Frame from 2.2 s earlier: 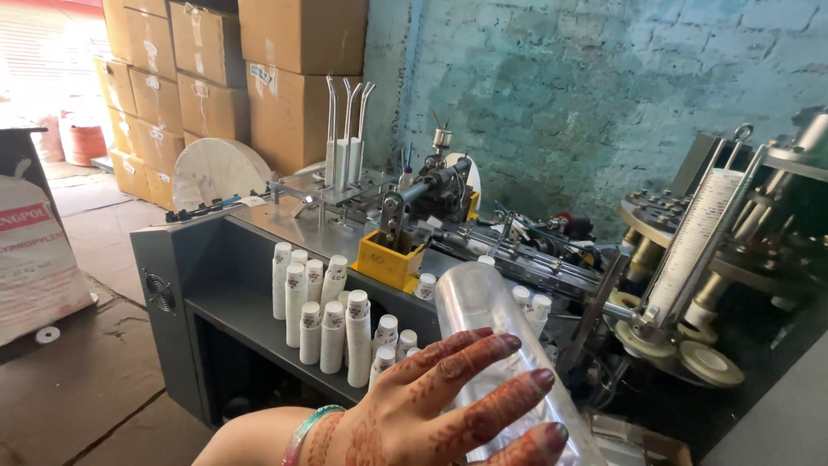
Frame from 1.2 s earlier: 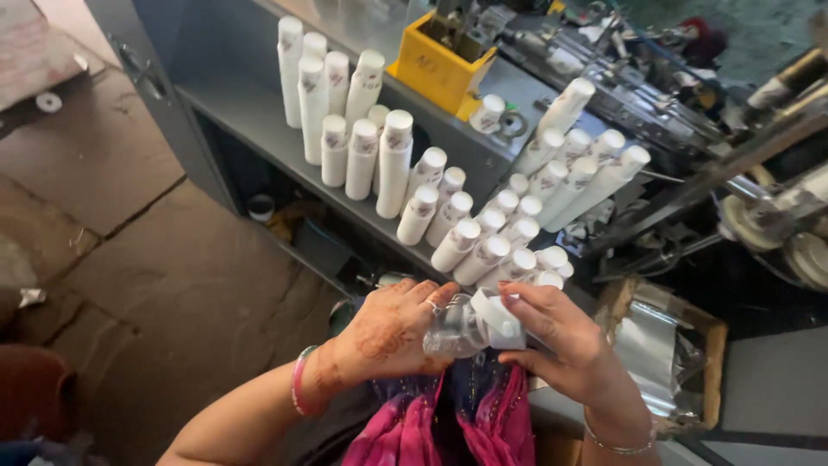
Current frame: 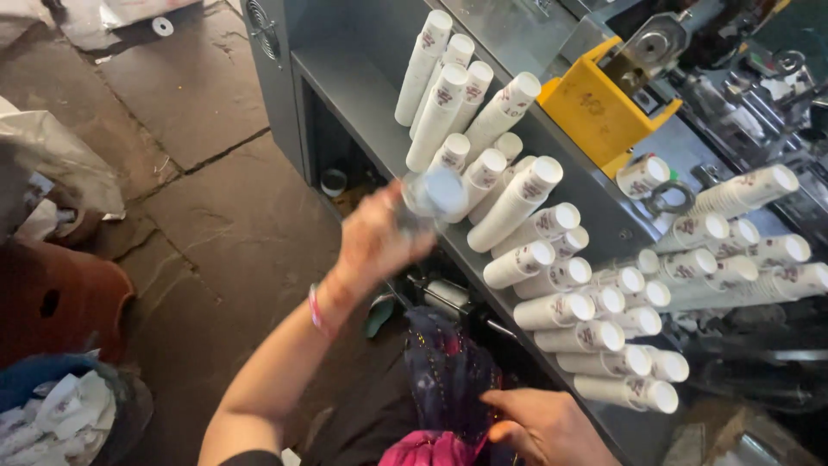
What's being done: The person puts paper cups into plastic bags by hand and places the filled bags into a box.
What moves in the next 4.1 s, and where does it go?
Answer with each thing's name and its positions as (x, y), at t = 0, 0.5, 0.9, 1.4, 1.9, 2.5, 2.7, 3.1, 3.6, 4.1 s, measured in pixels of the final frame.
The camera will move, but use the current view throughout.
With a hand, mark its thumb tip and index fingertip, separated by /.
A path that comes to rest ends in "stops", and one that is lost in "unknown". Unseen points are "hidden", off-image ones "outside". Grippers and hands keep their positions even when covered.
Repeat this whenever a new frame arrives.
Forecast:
clear water bottle: (427, 202) (367, 40) (367, 53) (367, 53) (367, 53) hidden hidden hidden hidden hidden
left hand: (430, 235)/(404, 180) (390, 44)/(344, 14) (393, 161)/(389, 161) (389, 393)/(384, 390) (373, 443)/(373, 435) (478, 367)/(469, 348) (460, 365)/(465, 348) (374, 365)/(387, 357) (397, 407)/(401, 403) (446, 432)/(429, 433)

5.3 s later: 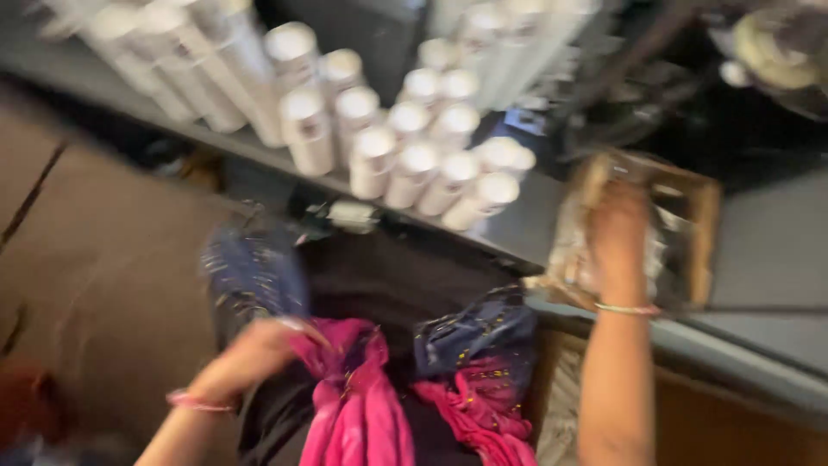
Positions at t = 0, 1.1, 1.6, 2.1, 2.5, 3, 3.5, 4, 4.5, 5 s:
stack of paper cups: (479, 202) (479, 202) (479, 202) (479, 202) (479, 202) (479, 202) (472, 236) (436, 357) (603, 400) hidden
clear plastic bag: hidden (451, 313) (468, 347) (465, 338) (480, 326) (507, 335) (481, 226) (442, 350) (603, 399) hidden
left hand: (301, 353)/(317, 355) (409, 252)/(433, 276) (386, 269)/(398, 266) (455, 303)/(452, 299) (448, 294)/(456, 281) (468, 357)/(460, 355) (430, 247)/(432, 241) (468, 324)/(481, 303) (466, 302)/(468, 301) (451, 279)/(444, 269)
right hand: (599, 206)/(601, 190) (469, 306)/(468, 305) (485, 314)/(486, 304) (489, 325)/(482, 323) (468, 316)/(469, 317) (470, 277)/(473, 281) (475, 239)/(477, 225) (496, 299)/(496, 291) (615, 381)/(628, 374) (464, 313)/(461, 312)

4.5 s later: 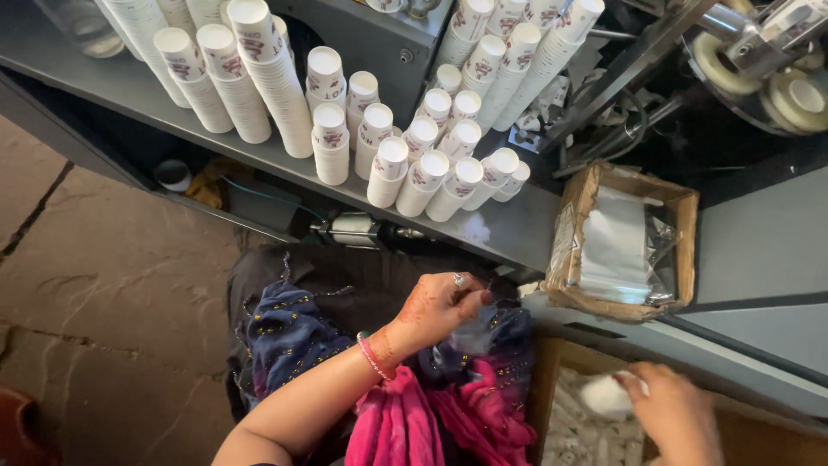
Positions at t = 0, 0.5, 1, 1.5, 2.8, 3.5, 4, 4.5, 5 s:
stack of paper cups: (490, 176) (490, 176) (490, 200) (484, 208) (484, 208) (467, 339) (510, 341) hidden hidden
clear plastic bag: hidden (460, 288) (462, 287) (469, 309) (528, 250) (466, 335) (507, 340) hidden hidden
clear plastic bag: hidden hidden hidden hidden hidden hidden hidden (628, 210) (550, 288)
left hand: (483, 296)/(484, 296) (470, 273)/(463, 265) (464, 283)/(439, 284) (479, 284)/(463, 291) (476, 205)/(483, 205) (478, 244)/(480, 238) (508, 324)/(516, 308) (499, 298)/(507, 292) (525, 277)/(525, 257)
right hand: (621, 375)/(633, 369) (483, 304)/(480, 304) (503, 202)/(517, 185) (481, 311)/(481, 307) (523, 183)/(525, 182) (488, 273)/(487, 270) (515, 347)/(533, 337) (600, 225)/(615, 203) (574, 299)/(560, 298)

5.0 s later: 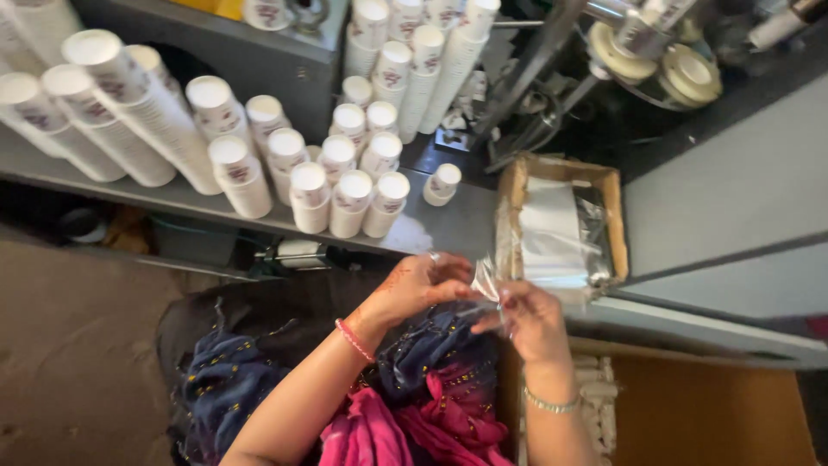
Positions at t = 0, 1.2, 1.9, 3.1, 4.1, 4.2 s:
stack of paper cups: (379, 155) (379, 155) (379, 155) (410, 347) hidden hidden
clear plastic bag: (489, 290) (453, 315) (490, 341) (411, 361) hidden hidden
left hand: (463, 283)/(462, 262) (424, 312)/(442, 298) (430, 319)/(422, 313) (397, 266)/(398, 254) (434, 306)/(434, 305) (431, 302)/(431, 302)
right hand: (513, 299)/(499, 298) (445, 263)/(444, 244) (431, 273)/(435, 277) (420, 273)/(417, 271) (535, 257)/(540, 246) (539, 256)/(540, 245)

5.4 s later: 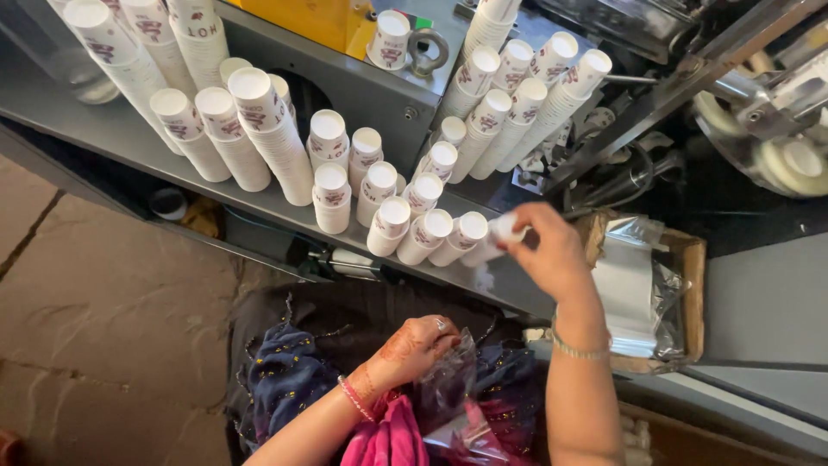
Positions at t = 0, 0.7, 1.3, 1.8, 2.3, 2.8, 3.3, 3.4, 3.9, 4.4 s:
stack of paper cups: (493, 241) (491, 259) (491, 259) (473, 296) (517, 368) (558, 429) (528, 440) (594, 439) hidden hidden
clear plastic bag: (450, 395) (500, 376) (531, 339) (487, 293) (513, 362) (553, 417) (524, 437) (589, 435) hidden hidden
clear plastic bag: hidden hidden hidden hidden hidden hidden hidden hidden (626, 288) (562, 358)
left hand: (454, 341)/(455, 338) (485, 317)/(492, 309) (487, 300)/(491, 303) (448, 282)/(448, 280) (502, 331)/(509, 325) (538, 401)/(544, 388) (539, 399)/(531, 396) (538, 388)/(532, 385) (501, 353)/(493, 353) (546, 325)/(546, 318)
right hand: (505, 243)/(519, 227) (522, 340)/(518, 337) (533, 295)/(531, 298) (490, 262)/(485, 267) (529, 365)/(533, 358) (571, 358)/(581, 359) (531, 447)/(551, 436) (592, 433)/(606, 422) (604, 266)/(621, 248) (559, 354)/(553, 344)

